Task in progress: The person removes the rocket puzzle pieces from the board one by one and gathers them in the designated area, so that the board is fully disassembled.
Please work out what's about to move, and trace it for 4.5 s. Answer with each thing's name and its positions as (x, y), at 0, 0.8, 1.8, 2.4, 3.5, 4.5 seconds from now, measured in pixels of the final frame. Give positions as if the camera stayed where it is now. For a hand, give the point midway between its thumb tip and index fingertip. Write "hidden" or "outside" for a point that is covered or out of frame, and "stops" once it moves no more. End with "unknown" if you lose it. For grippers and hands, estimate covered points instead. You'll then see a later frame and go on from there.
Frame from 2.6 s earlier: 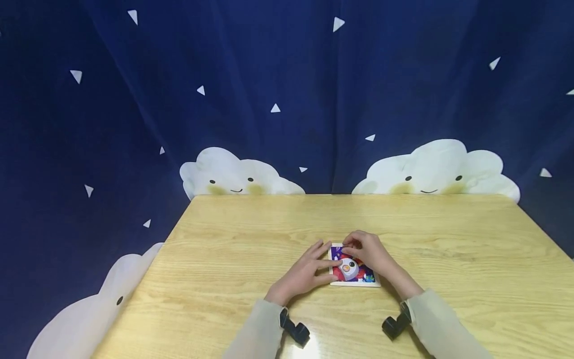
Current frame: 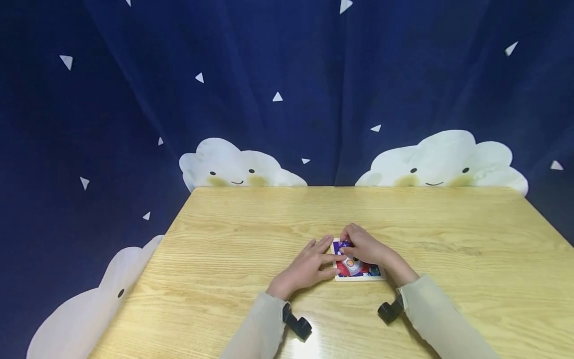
right hand: (343, 245) (343, 245) (343, 244) (345, 245) (347, 240) (355, 238)

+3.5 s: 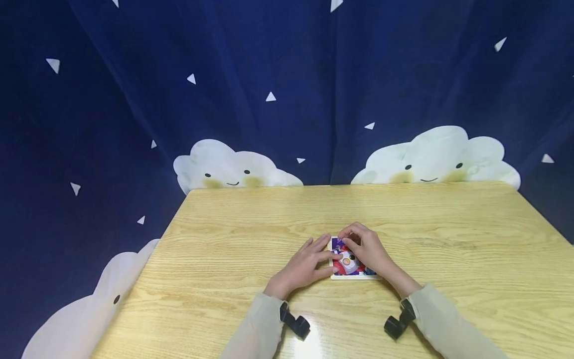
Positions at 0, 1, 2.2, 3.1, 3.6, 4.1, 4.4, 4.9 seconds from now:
purple corner puzzle piece: (338, 243) (347, 242) (369, 242) (392, 243) stops
right hand: (343, 238) (351, 236) (375, 237) (396, 238) stops

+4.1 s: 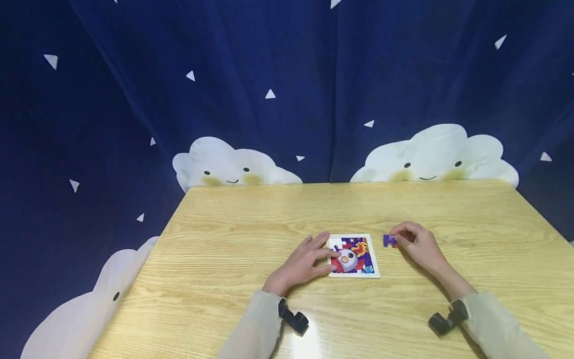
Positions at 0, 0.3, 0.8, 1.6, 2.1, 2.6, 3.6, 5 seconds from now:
right hand: (396, 236) (395, 236) (394, 235) (384, 234) (359, 239) (351, 242) stops

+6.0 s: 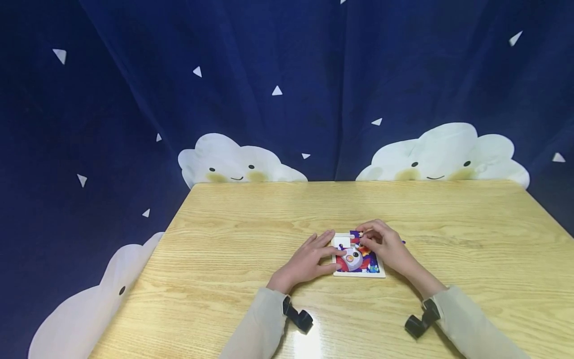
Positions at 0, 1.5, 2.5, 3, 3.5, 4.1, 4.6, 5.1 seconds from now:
red and purple puzzle piece: (356, 237) (382, 238) (404, 240) (416, 240) stops
right hand: (360, 234) (386, 234) (408, 235) (419, 236) stops

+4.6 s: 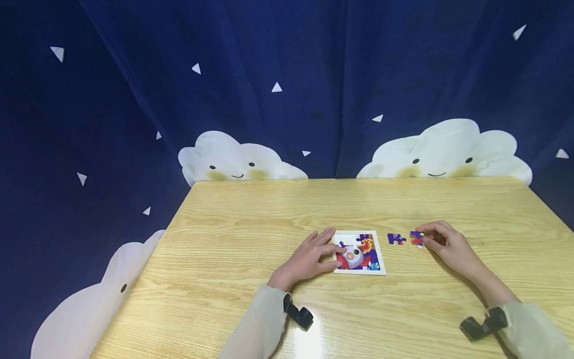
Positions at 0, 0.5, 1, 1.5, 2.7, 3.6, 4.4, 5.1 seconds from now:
right hand: (422, 234) (421, 235) (422, 233) (407, 236) (368, 241) stops

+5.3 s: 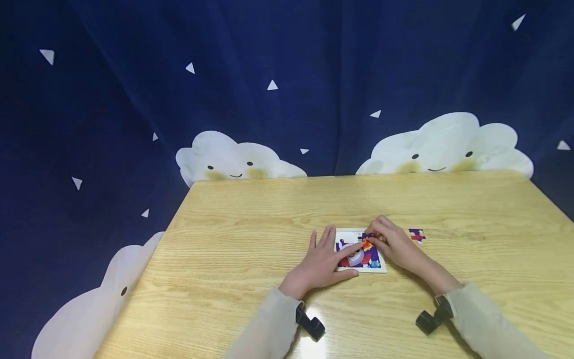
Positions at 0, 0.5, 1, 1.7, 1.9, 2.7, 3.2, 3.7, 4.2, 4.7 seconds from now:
purple puzzle piece with orange flame: (367, 236) (366, 237) (366, 237) (367, 234) (370, 233) (388, 232) (405, 232) (420, 232) (434, 233) (436, 233)
right hand: (370, 238) (370, 238) (370, 233) (371, 228) (374, 227) (392, 227) (409, 226) (424, 225) (440, 225) (442, 226)

